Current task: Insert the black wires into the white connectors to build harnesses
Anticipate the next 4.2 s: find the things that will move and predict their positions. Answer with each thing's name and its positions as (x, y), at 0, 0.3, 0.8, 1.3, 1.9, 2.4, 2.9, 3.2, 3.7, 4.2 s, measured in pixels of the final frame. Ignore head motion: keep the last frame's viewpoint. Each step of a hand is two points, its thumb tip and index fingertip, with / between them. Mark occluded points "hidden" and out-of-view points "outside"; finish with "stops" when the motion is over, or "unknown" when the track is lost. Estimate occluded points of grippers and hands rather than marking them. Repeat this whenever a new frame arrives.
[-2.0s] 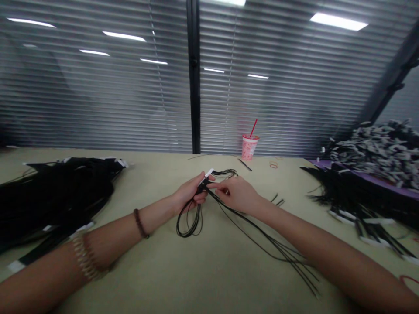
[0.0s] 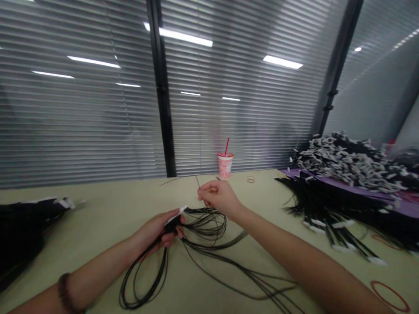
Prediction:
black wire harness with white connectors: (175, 222) (173, 223) (174, 223) (174, 224) (176, 224) (180, 229) (181, 230) (181, 231) (176, 218) (177, 220)
left hand: (181, 208)/(185, 221) (178, 211)/(183, 221) (180, 210)/(184, 222) (180, 210)/(183, 222) (181, 210)/(183, 223) (184, 213)/(187, 226) (185, 214)/(187, 227) (186, 217)/(188, 231) (178, 206)/(179, 218) (179, 205)/(181, 219)
right hand: (201, 193)/(199, 194) (188, 226)/(191, 226) (190, 230)/(194, 231) (190, 231)/(194, 232) (190, 234)/(192, 236) (192, 228)/(193, 230) (192, 227)/(193, 233) (192, 227)/(193, 232) (195, 221)/(199, 212) (208, 198)/(210, 199)

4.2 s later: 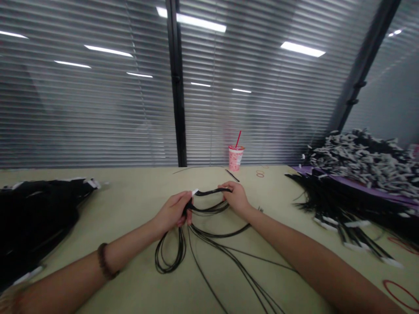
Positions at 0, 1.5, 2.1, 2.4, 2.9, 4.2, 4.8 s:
right hand: (219, 188)/(220, 188) (197, 208)/(194, 216) (199, 210)/(206, 219) (223, 180)/(218, 180) (270, 138)/(267, 133) (197, 205)/(198, 212) (201, 207)/(199, 216)

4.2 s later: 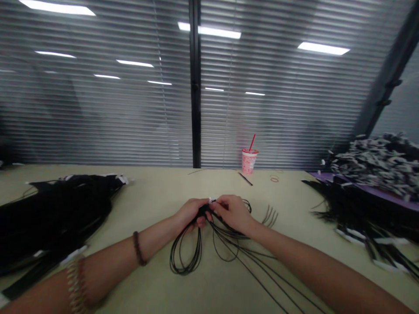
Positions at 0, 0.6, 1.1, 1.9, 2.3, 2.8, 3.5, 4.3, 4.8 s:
black wire harness with white connectors: (205, 209) (206, 211) (208, 210) (211, 215) (209, 211) (204, 206) (207, 205) (200, 202) (202, 200)
left hand: (209, 201)/(213, 210) (211, 201)/(213, 209) (211, 199)/(213, 211) (216, 204)/(216, 217) (213, 201)/(215, 212) (208, 195)/(211, 204) (210, 198)/(213, 207) (202, 192)/(207, 197) (203, 192)/(209, 196)
right hand: (212, 206)/(212, 213) (215, 208)/(213, 217) (217, 208)/(216, 218) (218, 209)/(217, 217) (215, 209)/(215, 213) (224, 204)/(230, 192) (235, 195)/(239, 194) (214, 212)/(217, 223) (212, 214)/(211, 218)

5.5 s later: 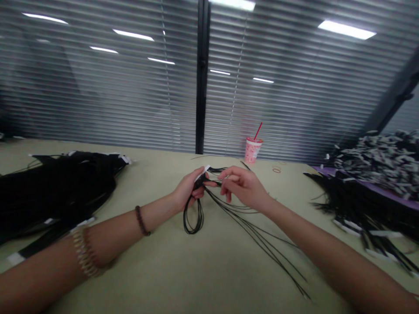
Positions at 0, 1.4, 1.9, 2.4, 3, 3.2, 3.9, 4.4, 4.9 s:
black wire harness with white connectors: (202, 180) (204, 188) stops
left hand: (204, 169)/(208, 177) (208, 180)/(210, 187) (207, 180)/(209, 187) (209, 179)/(211, 188) (209, 179)/(211, 189) (209, 179)/(210, 189) (209, 178)/(210, 189) (209, 183)/(211, 191) (210, 182)/(211, 191)
right hand: (224, 182)/(219, 179) (223, 197)/(227, 206) (223, 198)/(227, 207) (219, 201)/(222, 206) (219, 202)/(221, 205) (220, 202)/(221, 205) (220, 202)/(221, 205) (215, 188)/(216, 198) (215, 189)/(215, 198)

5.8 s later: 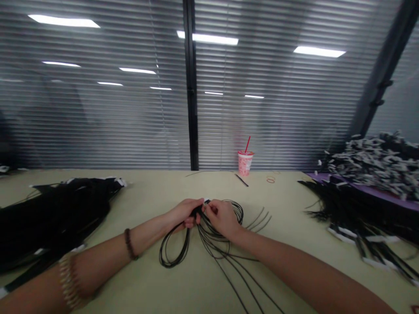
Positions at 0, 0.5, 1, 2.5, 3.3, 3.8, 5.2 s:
left hand: (205, 198)/(205, 210) (202, 195)/(203, 203) (203, 194)/(205, 202) (201, 197)/(206, 200) (202, 196)/(209, 201) (205, 198)/(215, 205) (203, 197)/(206, 203)
right hand: (207, 207)/(206, 213) (222, 203)/(227, 194) (225, 198)/(227, 197) (206, 215)/(202, 213) (204, 213)/(202, 218) (204, 215)/(203, 221) (263, 151)/(259, 148)

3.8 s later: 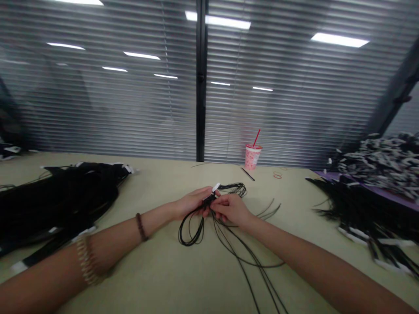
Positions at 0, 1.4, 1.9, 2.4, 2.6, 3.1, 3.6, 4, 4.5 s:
left hand: (213, 189)/(222, 197) (210, 188)/(213, 195) (210, 192)/(213, 199) (211, 192)/(213, 199) (211, 192)/(213, 199) (212, 192)/(214, 201) (213, 195)/(214, 204) stops
right hand: (211, 206)/(210, 212) (277, 144)/(273, 141) (219, 193)/(220, 199) (219, 200)/(222, 206) (219, 201)/(221, 206) (219, 200)/(220, 206) (220, 200)/(220, 205) (216, 200)/(218, 202) (215, 200)/(218, 200)

